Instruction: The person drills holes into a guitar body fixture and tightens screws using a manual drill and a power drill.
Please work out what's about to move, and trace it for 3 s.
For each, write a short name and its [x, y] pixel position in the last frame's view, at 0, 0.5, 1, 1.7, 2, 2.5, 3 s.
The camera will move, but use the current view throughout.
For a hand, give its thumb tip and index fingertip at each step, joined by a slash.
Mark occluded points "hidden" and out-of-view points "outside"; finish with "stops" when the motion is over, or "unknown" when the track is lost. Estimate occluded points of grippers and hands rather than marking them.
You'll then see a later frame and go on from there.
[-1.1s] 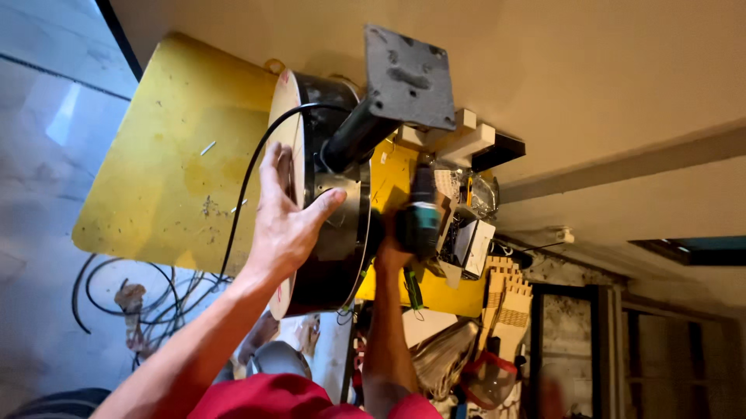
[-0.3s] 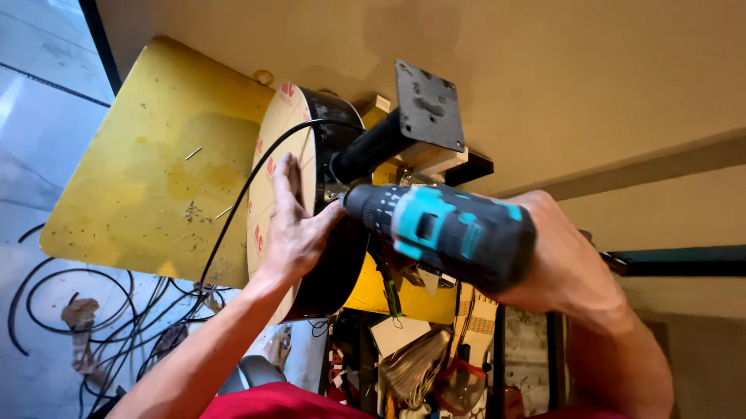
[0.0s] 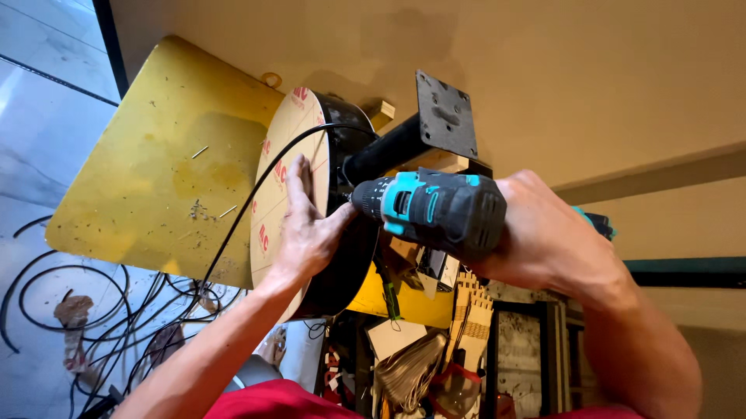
right hand: [466, 242]/[461, 236] [458, 248]/[445, 228] [463, 240]/[447, 232] [460, 234]/[444, 229] [469, 237]/[449, 232] [450, 231]/[431, 224] [462, 237]/[449, 235]

